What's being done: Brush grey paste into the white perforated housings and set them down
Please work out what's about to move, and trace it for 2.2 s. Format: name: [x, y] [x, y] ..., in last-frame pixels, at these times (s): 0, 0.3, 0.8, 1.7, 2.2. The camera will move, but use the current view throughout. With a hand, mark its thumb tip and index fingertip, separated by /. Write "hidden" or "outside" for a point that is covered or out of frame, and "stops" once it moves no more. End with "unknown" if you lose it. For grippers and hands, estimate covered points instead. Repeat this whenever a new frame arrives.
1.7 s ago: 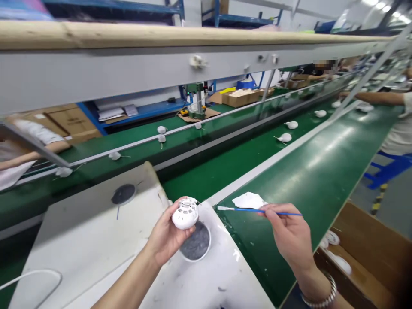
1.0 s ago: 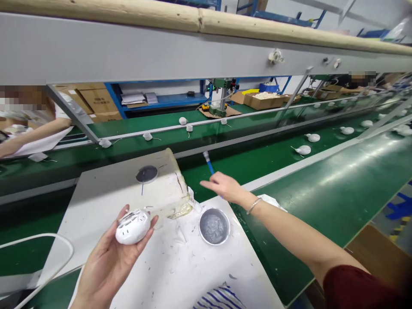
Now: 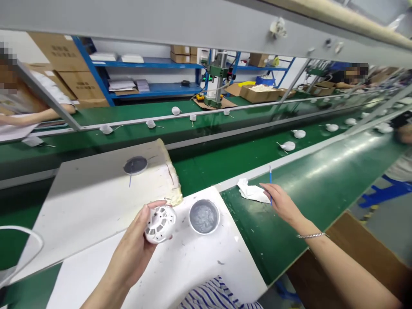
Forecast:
blue paste brush: [271, 180] [295, 197] [223, 214] [226, 206] [230, 196]
white perforated housing: [160, 224] [164, 231] [163, 230] [167, 223] [188, 228]
left hand: [151, 205]/[165, 203] [157, 208]/[168, 206] [157, 209]/[166, 207] [162, 205]/[170, 204] [183, 210]/[192, 209]
right hand: [266, 193]/[258, 185] [295, 197]/[278, 187] [223, 213]/[224, 213] [233, 202]/[235, 204] [243, 190]/[245, 192]

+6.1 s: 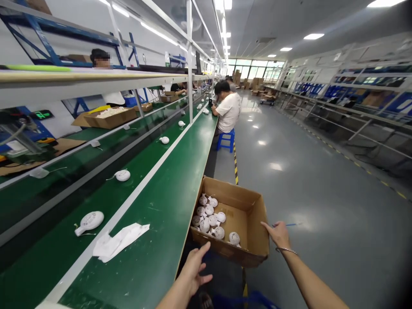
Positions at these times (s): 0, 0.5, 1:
blue paste brush: [285, 225] [277, 204] [289, 97]
open cardboard box: [230, 220] [236, 217] [266, 182]
left hand: [207, 242]/[200, 247] [205, 228]/[207, 232] [225, 233]/[230, 233]
right hand: [263, 222]/[273, 225] [268, 210]/[273, 211] [287, 134]/[286, 128]

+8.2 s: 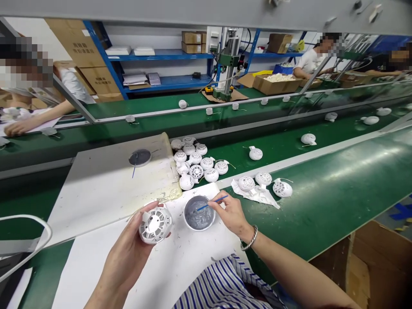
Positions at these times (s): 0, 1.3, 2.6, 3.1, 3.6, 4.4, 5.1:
blue paste brush: [211, 203] [217, 202] [221, 213] [247, 214] [267, 210] [231, 200] [213, 209]
white perforated housing: [155, 225] [157, 231] [178, 234] [177, 238] [33, 204] hidden hidden
white perforated housing: [187, 182] [187, 182] [187, 182] [187, 182] [187, 182] [176, 176] [165, 222]
left hand: [142, 210]/[156, 203] [152, 214]/[162, 208] [184, 229]/[186, 209] [186, 234]/[186, 213] [112, 181]/[95, 176] [187, 180]/[178, 171] [159, 213]/[168, 201]
right hand: [209, 202]/[212, 204] [225, 196]/[227, 200] [223, 207]/[229, 209] [247, 209]/[252, 210] [272, 208]/[275, 209] [231, 198]/[233, 200] [212, 207]/[215, 209]

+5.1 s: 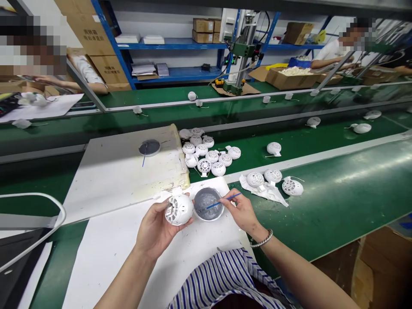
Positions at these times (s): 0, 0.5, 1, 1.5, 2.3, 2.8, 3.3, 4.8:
blue paste brush: [222, 201] [230, 194] [236, 192] [239, 202] [255, 209] [255, 205] [256, 198] [233, 195]
white perforated housing: [178, 209] [180, 217] [187, 216] [195, 217] [190, 220] [187, 214] [73, 177] hidden
white perforated housing: [204, 166] [204, 166] [204, 166] [204, 166] [204, 166] [204, 166] [204, 166] [178, 208]
left hand: [171, 200]/[179, 190] [183, 215]/[180, 195] [179, 202]/[190, 200] [191, 205]/[198, 201] [192, 217]/[192, 205] [190, 213]/[187, 203] unknown
right hand: [221, 199]/[224, 202] [237, 191]/[241, 193] [246, 186]/[250, 191] [244, 197]/[247, 199] [262, 206]/[267, 206] [263, 205]/[269, 203] [258, 197]/[260, 197] [240, 191]/[243, 194]

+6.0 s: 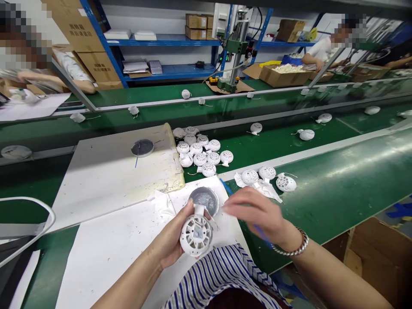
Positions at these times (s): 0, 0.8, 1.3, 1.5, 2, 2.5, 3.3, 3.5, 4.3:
blue paste brush: [248, 215] [232, 229] [215, 211] [251, 206] [262, 200] [245, 199] [213, 202] [217, 199] [228, 193]
white perforated housing: [196, 234] [201, 223] [189, 216] hidden hidden hidden hidden hidden hidden
white perforated housing: [208, 170] [208, 170] [208, 170] [208, 170] [210, 162] [198, 164] [161, 203] [161, 207] [172, 217]
left hand: [195, 202]/[209, 214] [206, 219]/[203, 201] [183, 206]/[180, 196] unknown
right hand: [238, 215]/[225, 215] [218, 232]/[210, 226] [220, 230]/[204, 221] [246, 203]/[232, 195] [258, 203]/[249, 191] [244, 200]/[241, 198] [211, 202]/[213, 203] [217, 196]/[221, 197] [235, 189]/[237, 192]

